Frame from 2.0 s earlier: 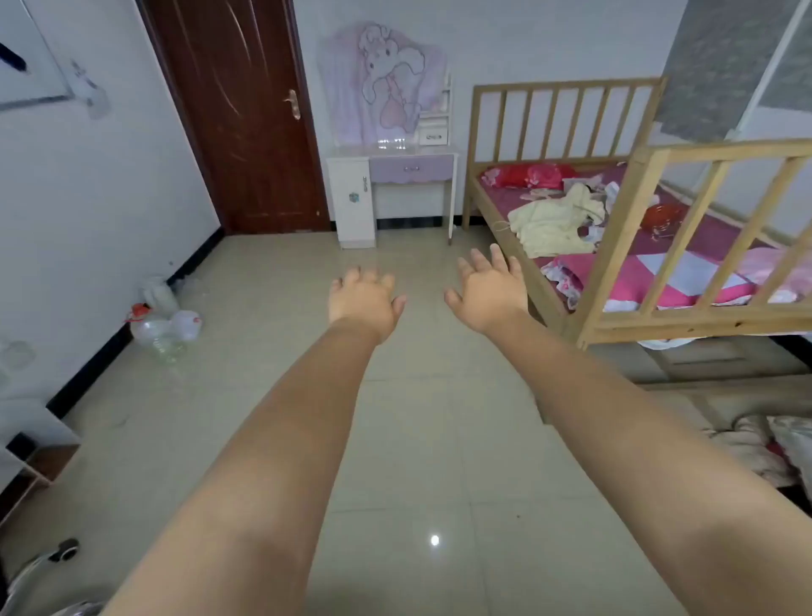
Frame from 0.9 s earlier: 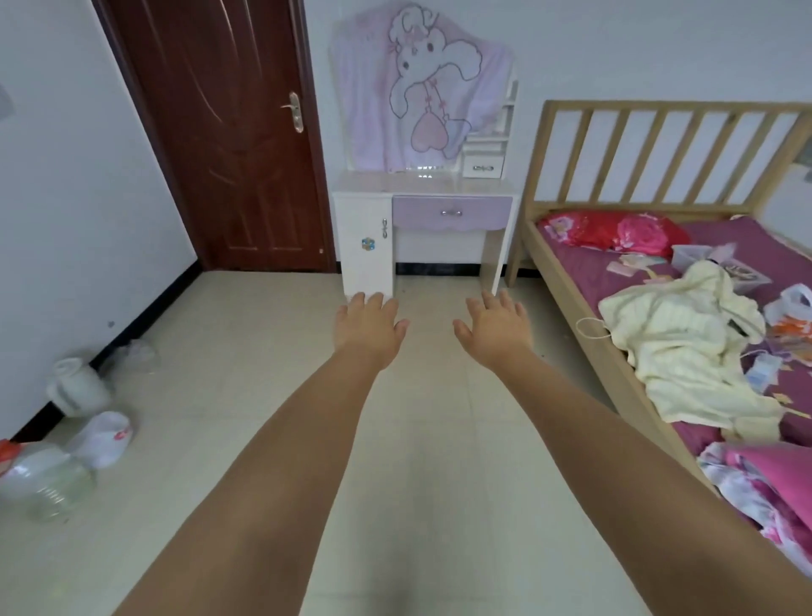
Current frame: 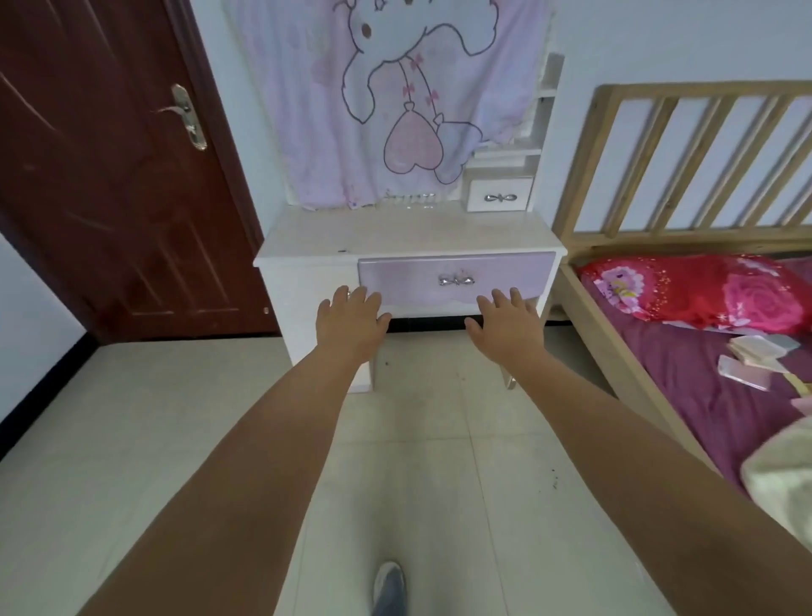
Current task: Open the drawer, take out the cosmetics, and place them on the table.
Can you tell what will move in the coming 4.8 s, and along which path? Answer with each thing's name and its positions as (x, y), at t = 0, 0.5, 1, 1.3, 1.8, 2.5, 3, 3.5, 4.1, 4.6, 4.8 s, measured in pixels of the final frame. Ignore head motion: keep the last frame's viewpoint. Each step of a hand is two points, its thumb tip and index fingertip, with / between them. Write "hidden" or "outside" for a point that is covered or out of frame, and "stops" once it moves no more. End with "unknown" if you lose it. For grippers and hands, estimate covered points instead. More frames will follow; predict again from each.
lilac-fronted drawer: (455, 279) (455, 279) (455, 279) (459, 280) (462, 282) (459, 273) (461, 275) (462, 279) (428, 282) stops
tan contour palette: hidden hidden hidden hidden (396, 257) (396, 257) (396, 257) (396, 257) (391, 277) (419, 271) (419, 261)
left hand: (383, 309)/(374, 292) (401, 244)/(396, 238) (391, 281)/(390, 266) (387, 283)/(388, 266) (379, 304)/(386, 294) (381, 308)/(388, 295) (379, 312)/(387, 300) (376, 320)/(387, 310) (374, 296)/(376, 291) (391, 300)/(394, 293) (394, 299)/(398, 288)
right hand: (469, 318)/(482, 298) (456, 266)/(466, 262) (449, 283)/(446, 281) (448, 289)/(447, 282) (456, 307)/(454, 306) (441, 288)/(448, 289) (441, 292)/(446, 294) (459, 323)/(457, 309) (396, 305)/(390, 291) (426, 303)/(425, 289) (422, 294)/(424, 278)

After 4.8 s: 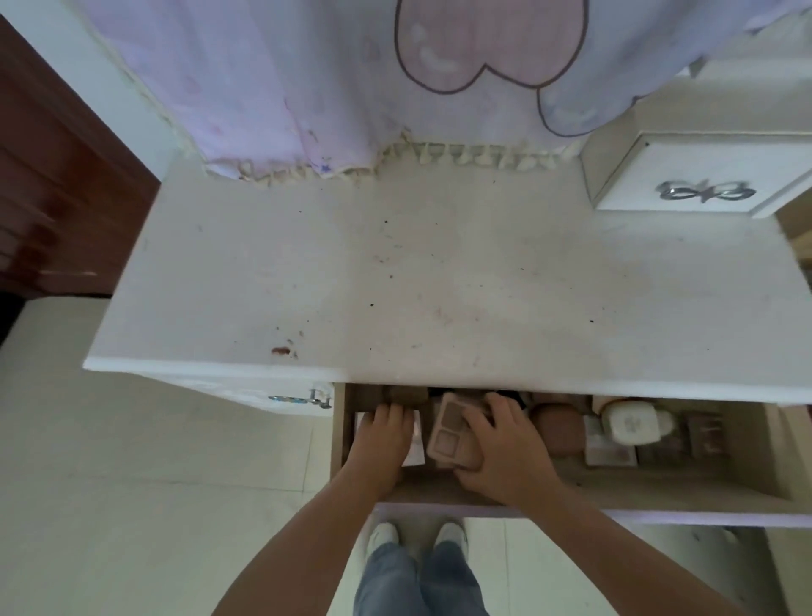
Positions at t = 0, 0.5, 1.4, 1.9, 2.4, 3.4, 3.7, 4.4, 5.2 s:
gray square compact with ring design: (393, 437) (261, 361) (153, 318) (143, 312) stops
tan contour palette: (459, 432) (325, 310) (205, 318) stops
beige foundation bottle with black cap: (414, 395) (414, 395) (414, 395) (414, 395) (414, 395) (410, 401) (403, 437) (275, 305) (265, 316)
shiny lilac rectangular case: (361, 439) (361, 439) (361, 439) (361, 439) (361, 439) (481, 447) (458, 444) (333, 312) (341, 314)
left hand: (397, 449)/(408, 407) (261, 378)/(252, 318) (148, 339)/(170, 286) (245, 413)/(264, 391) (339, 455)/(337, 433) (406, 431)/(401, 398) (402, 470)/(392, 424) (292, 320)/(273, 314) (423, 448)/(420, 417)
right hand: (458, 499)/(467, 428) (357, 386)/(360, 320) (209, 355)/(220, 299) (319, 421)/(322, 405) (396, 482)/(386, 440) (488, 486)/(489, 436) (463, 482)/(464, 424) (359, 357)/(345, 314) (505, 438)/(510, 439)

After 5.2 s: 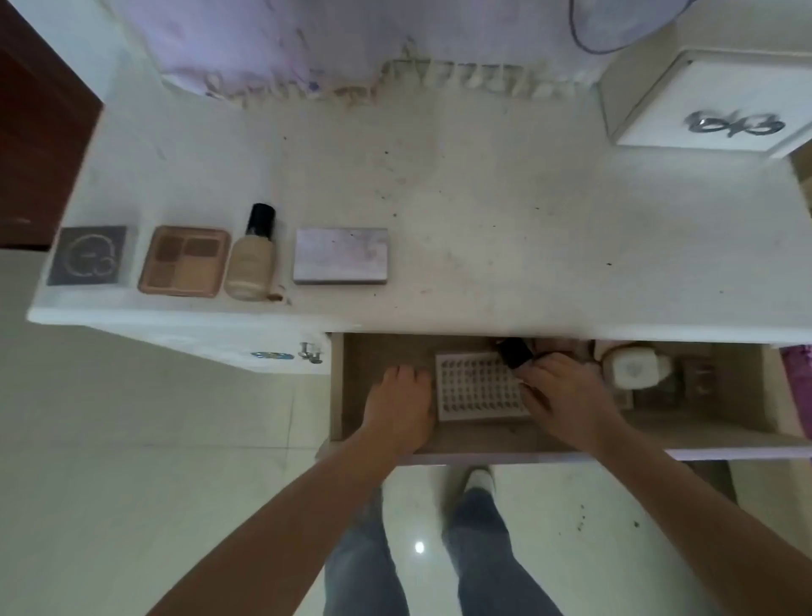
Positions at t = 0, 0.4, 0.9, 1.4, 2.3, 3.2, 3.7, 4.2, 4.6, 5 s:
clear false eyelash tray: (480, 386) (504, 386) (509, 391) (521, 331) (484, 274) (453, 272) stops
pink rounded compact: (565, 366) (557, 374) (560, 389) (590, 361) (583, 282) (566, 274) stops
dark UNNY bottle: (511, 351) (511, 351) (511, 351) (511, 351) (511, 351) (514, 398) (507, 394) (634, 325) (628, 249) (616, 272)
white oval bottle: (636, 367) (636, 367) (636, 367) (636, 367) (636, 367) (645, 371) (614, 374) (696, 358) (700, 277) (673, 270)
left hand: (430, 399)/(425, 368) (459, 389)/(457, 340) (457, 371)/(463, 351) (472, 355)/(453, 371) (504, 316)/(491, 243) (499, 401)/(511, 375) (502, 397)/(497, 383) (662, 343)/(632, 313) (657, 255)/(626, 220) (659, 269)/(622, 229)
right hand: (519, 386)/(521, 387) (579, 433)/(557, 390) (565, 418)/(550, 369) (593, 406)/(577, 324) (580, 310)/(569, 240) (611, 398)/(605, 397) (592, 363)/(649, 346) (687, 370)/(712, 301) (700, 278)/(717, 247) (705, 271)/(677, 253)

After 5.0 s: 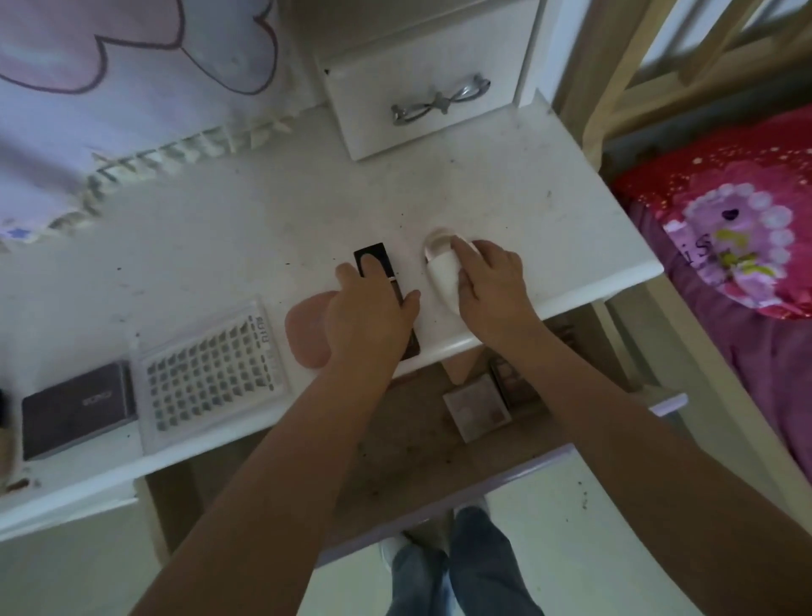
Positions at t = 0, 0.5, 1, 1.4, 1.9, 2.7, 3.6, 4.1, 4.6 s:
clear pastel eyeshadow palette: (476, 408) (476, 408) (477, 407) (472, 419) (508, 379) (535, 257) stops
mauve square compact: (560, 356) (560, 356) (575, 364) (562, 362) (624, 327) (591, 222) stops
peach cosmetic tube: (462, 366) (462, 366) (462, 366) (462, 366) hidden hidden (488, 347) (453, 410) (481, 411)
dark eyeshadow palette: (513, 380) (513, 380) (513, 380) (513, 380) (513, 380) (513, 380) (512, 387) (515, 382) (557, 356)
left hand: (415, 284)/(368, 254) (464, 419)/(459, 394) (461, 397)/(466, 375) (460, 415)/(462, 393) (499, 382)/(478, 329) (517, 247)/(500, 248) (467, 373)/(449, 344) (435, 432)/(423, 420) (482, 470)/(457, 408)
right hand: (457, 268)/(453, 247) (569, 389)/(575, 367) (546, 361)/(560, 342) (538, 383)/(548, 330) (615, 368)/(611, 309) (607, 239)/(566, 213) (493, 413)/(528, 366) (491, 400)/(521, 368) (563, 405)/(540, 323)

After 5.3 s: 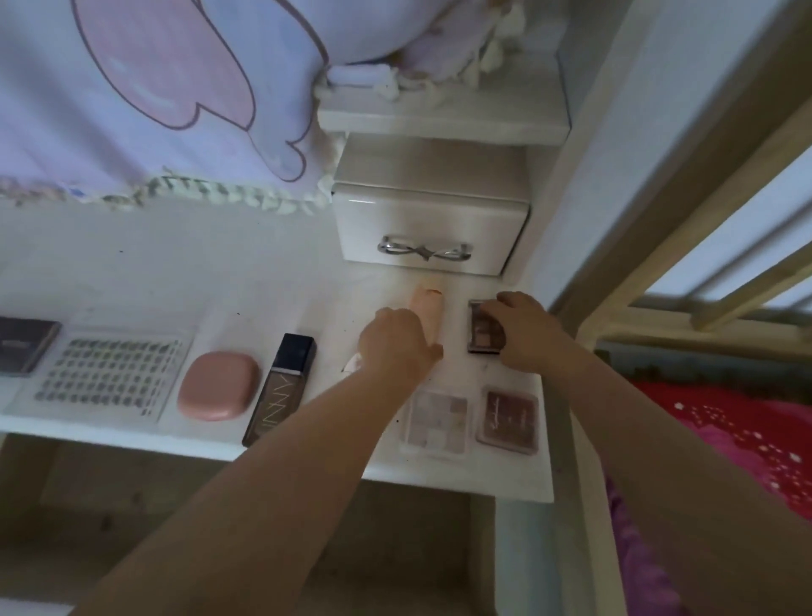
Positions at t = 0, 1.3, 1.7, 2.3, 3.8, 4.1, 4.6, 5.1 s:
lilac-fronted drawer: (317, 540) (317, 540) (317, 540) (317, 540) (317, 540) (317, 540) (247, 528) (230, 533)
small pink blush case: hidden (287, 448) (247, 488) (246, 502) (316, 286) (308, 293) stops
small clear square eyeshadow case: hidden hidden hidden (323, 522) (379, 302) (370, 305) stops
left hand: (440, 338)/(407, 325) (132, 545)/(93, 598) (140, 554)/(107, 587) (242, 491)/(246, 464) (318, 297)/(301, 284) (227, 484)/(229, 406) outside/(128, 543) (75, 608)/(95, 524)
right hand: (498, 344)/(478, 303) (279, 481)/(303, 416) (258, 496)/(276, 451) (305, 534)/(321, 487) (376, 312)/(376, 297) (278, 422)/(299, 402) outside (265, 589)/(277, 579)

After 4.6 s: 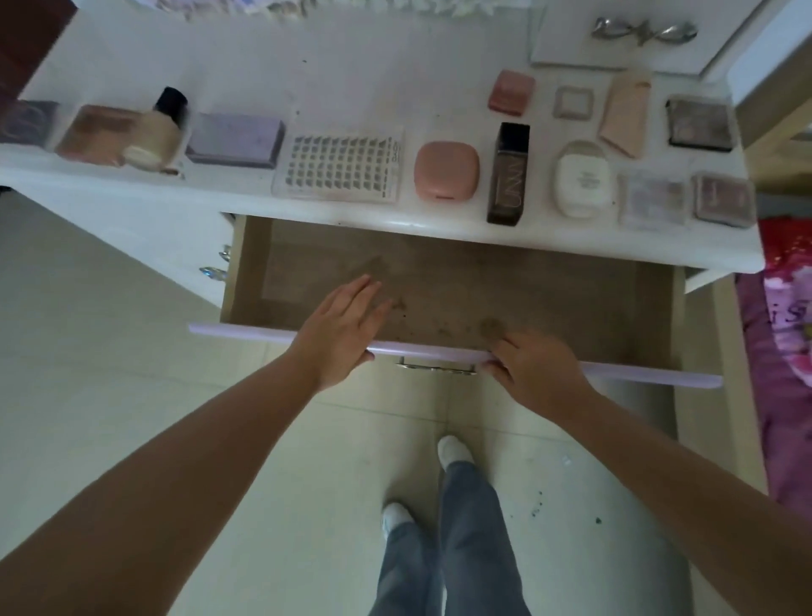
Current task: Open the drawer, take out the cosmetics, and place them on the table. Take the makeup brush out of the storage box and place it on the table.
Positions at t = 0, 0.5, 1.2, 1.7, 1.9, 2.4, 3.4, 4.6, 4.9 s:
lilac-fronted drawer: (450, 311) (454, 303) (449, 262) (437, 264) (437, 264) hidden hidden hidden hidden
left hand: (355, 380)/(371, 309) (350, 345)/(359, 283) (354, 280)/(365, 195) (365, 204)/(357, 151) (232, 167)/(207, 123) unknown
right hand: (489, 371)/(504, 364) (503, 333)/(515, 324) (505, 256)/(518, 208) (477, 210)/(476, 181) (390, 171)/(379, 134) unknown

